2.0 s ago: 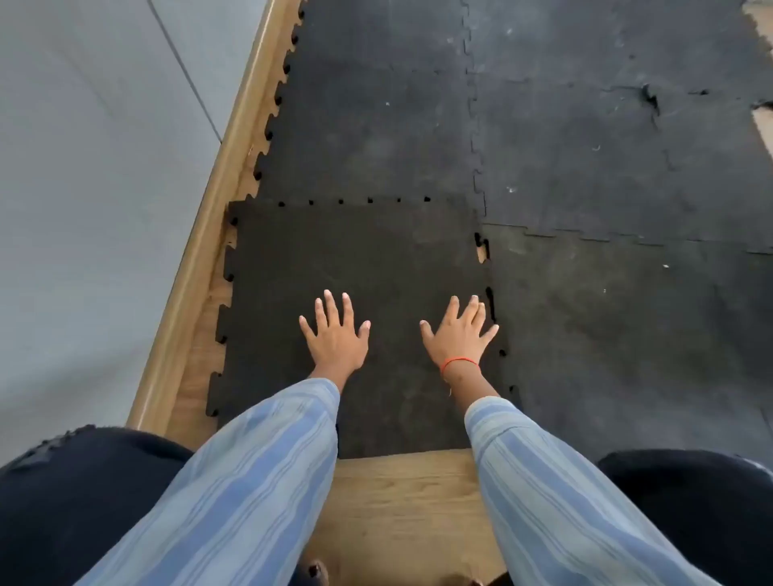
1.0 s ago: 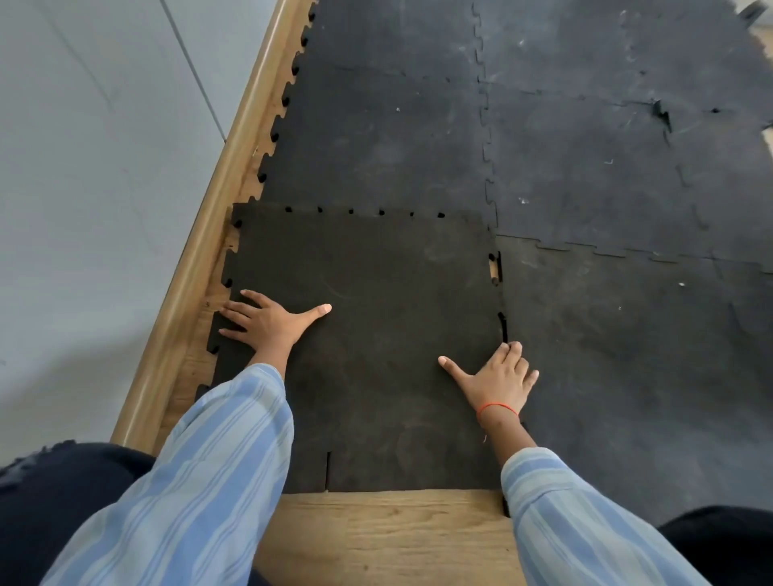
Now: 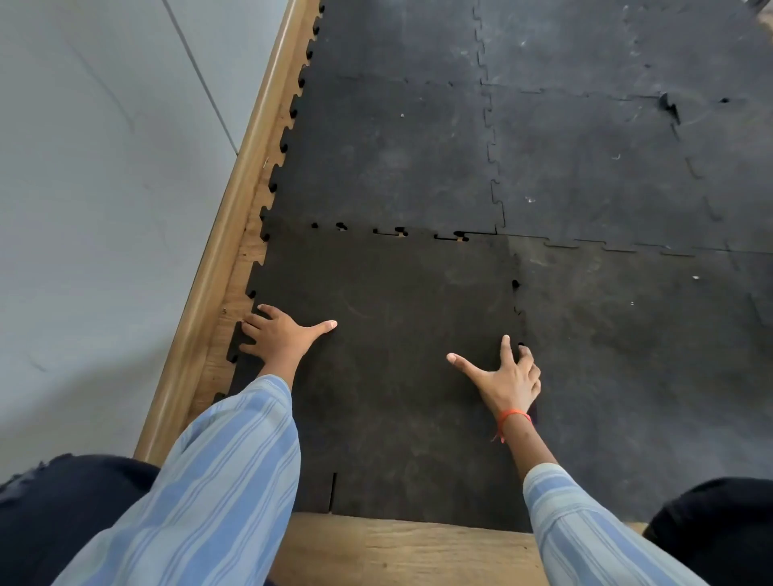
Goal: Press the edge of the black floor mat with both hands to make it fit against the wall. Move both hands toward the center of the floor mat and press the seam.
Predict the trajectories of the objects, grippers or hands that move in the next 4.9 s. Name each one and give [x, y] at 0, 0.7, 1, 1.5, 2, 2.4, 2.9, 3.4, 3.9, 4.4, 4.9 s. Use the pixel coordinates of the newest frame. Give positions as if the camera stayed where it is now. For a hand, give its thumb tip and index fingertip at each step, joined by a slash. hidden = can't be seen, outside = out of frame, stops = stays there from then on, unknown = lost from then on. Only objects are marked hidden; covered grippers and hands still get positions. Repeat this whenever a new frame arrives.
black interlocking floor mat tile: [382, 364] [380, 360] [377, 358] [373, 358] [372, 351] stops
left hand: [334, 321]/[260, 304] [329, 318]/[254, 306] [328, 318]/[254, 306] [381, 329]/[311, 309] [387, 327]/[316, 311] [389, 325]/[316, 310] [390, 326]/[316, 311] [401, 341]/[355, 318] stops
right hand: [452, 354]/[506, 338] [449, 353]/[466, 341] [444, 350]/[461, 344] [459, 364]/[512, 353] [456, 346]/[517, 321] [474, 350]/[528, 339] [492, 333]/[524, 322] [490, 394]/[540, 386] [486, 393]/[540, 391] [482, 388]/[535, 388] [465, 405]/[522, 397]

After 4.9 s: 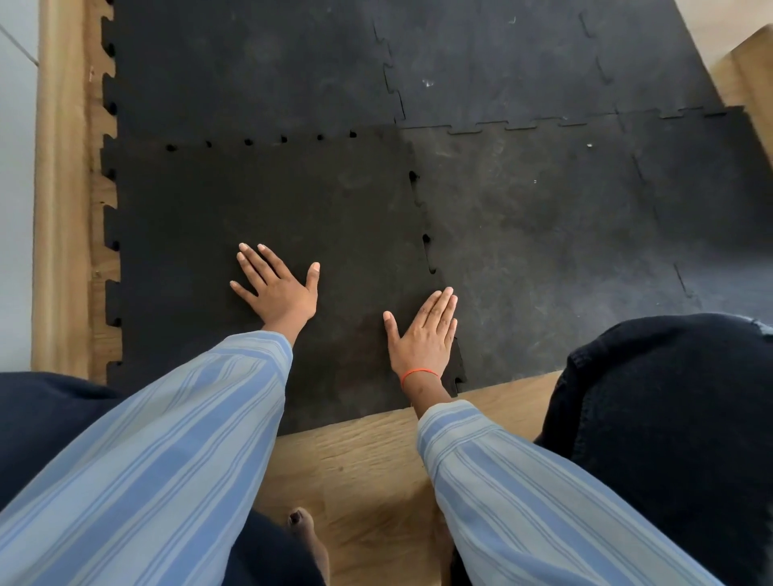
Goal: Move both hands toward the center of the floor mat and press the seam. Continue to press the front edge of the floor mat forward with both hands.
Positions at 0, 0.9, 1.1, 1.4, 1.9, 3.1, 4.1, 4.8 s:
left hand: [316, 266]/[259, 250] [340, 268]/[282, 251] [342, 267]/[284, 250] [341, 267]/[283, 249] [341, 266]/[283, 249] [335, 205]/[306, 164] [267, 197]/[238, 154] [218, 203]/[164, 153]
right hand: [389, 313]/[442, 293] [412, 345]/[461, 333] [412, 343]/[463, 333] [394, 301]/[436, 278] [393, 265]/[433, 241] [377, 194]/[405, 164] [304, 192]/[300, 141] [240, 206]/[226, 148]

